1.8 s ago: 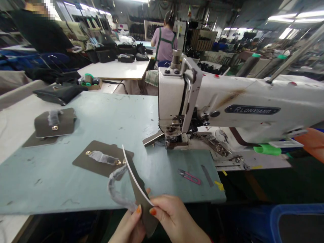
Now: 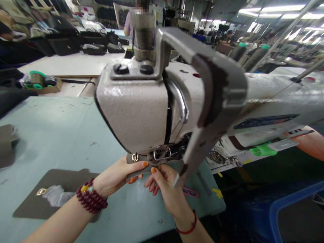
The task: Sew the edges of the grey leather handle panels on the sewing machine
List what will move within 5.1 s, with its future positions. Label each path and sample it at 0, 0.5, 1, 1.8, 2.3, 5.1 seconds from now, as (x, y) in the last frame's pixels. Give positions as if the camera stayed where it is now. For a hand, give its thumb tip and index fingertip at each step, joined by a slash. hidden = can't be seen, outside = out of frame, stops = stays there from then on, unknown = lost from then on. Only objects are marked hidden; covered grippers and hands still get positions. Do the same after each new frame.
grey leather panel with plastic-wrapped handle: (138, 163) (137, 162) (137, 163) (113, 156) (119, 181) (131, 181)
left hand: (148, 162)/(145, 169) (149, 162)/(147, 166) (147, 157)/(143, 163) (148, 163)/(149, 173) (162, 184)/(167, 184) unknown
right hand: (153, 166)/(148, 181) (154, 163)/(146, 182) (149, 161)/(140, 177) (153, 162)/(154, 178) (170, 168)/(167, 175) (165, 175)/(160, 171)

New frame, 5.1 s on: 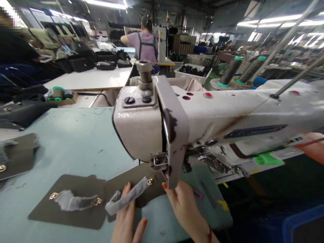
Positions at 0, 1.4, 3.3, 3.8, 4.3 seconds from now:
grey leather panel with plastic-wrapped handle: (134, 188) (104, 190) (106, 187) (116, 179) (129, 172)
right hand: (167, 183)/(162, 179) (159, 173)/(151, 182) (157, 178)/(150, 178) (156, 169)/(149, 175) (156, 166)/(152, 185)

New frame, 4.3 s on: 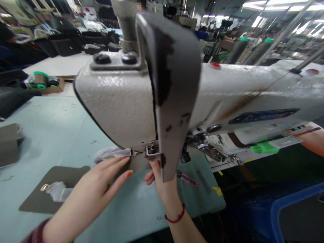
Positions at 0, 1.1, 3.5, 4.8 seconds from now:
grey leather panel with plastic-wrapped handle: (124, 163) (114, 170) (134, 210) (149, 208)
left hand: (130, 176)/(131, 165) (146, 162)/(145, 174) (150, 157)/(152, 152) unknown
right hand: (152, 155)/(149, 174) (153, 159)/(149, 172) (148, 162)/(152, 176) (156, 193)/(161, 210)

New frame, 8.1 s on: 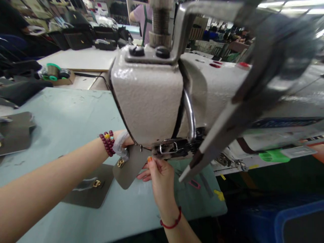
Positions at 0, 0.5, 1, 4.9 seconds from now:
grey leather panel with plastic-wrapped handle: (132, 163) (137, 172) (146, 175) (145, 168)
right hand: (149, 157)/(144, 167) (151, 162)/(148, 172) (155, 165)/(153, 172) (158, 163)/(155, 170)

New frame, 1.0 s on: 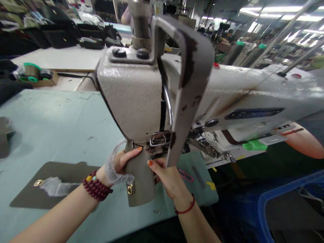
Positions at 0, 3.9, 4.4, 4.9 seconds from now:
grey leather panel with plastic-wrapped handle: (140, 172) (139, 165) (133, 167) (137, 165)
right hand: (149, 161)/(147, 169) (152, 159)/(149, 167) (152, 166)/(148, 177) (157, 168)/(150, 182)

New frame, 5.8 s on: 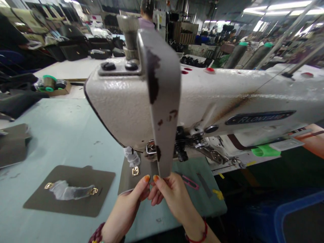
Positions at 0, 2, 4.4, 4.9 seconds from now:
grey leather panel with plastic-wrapped handle: (138, 169) (127, 167) (108, 174) (114, 169)
right hand: (154, 175)/(151, 188) (162, 166)/(157, 171) (155, 167)/(148, 180) (152, 159)/(150, 177)

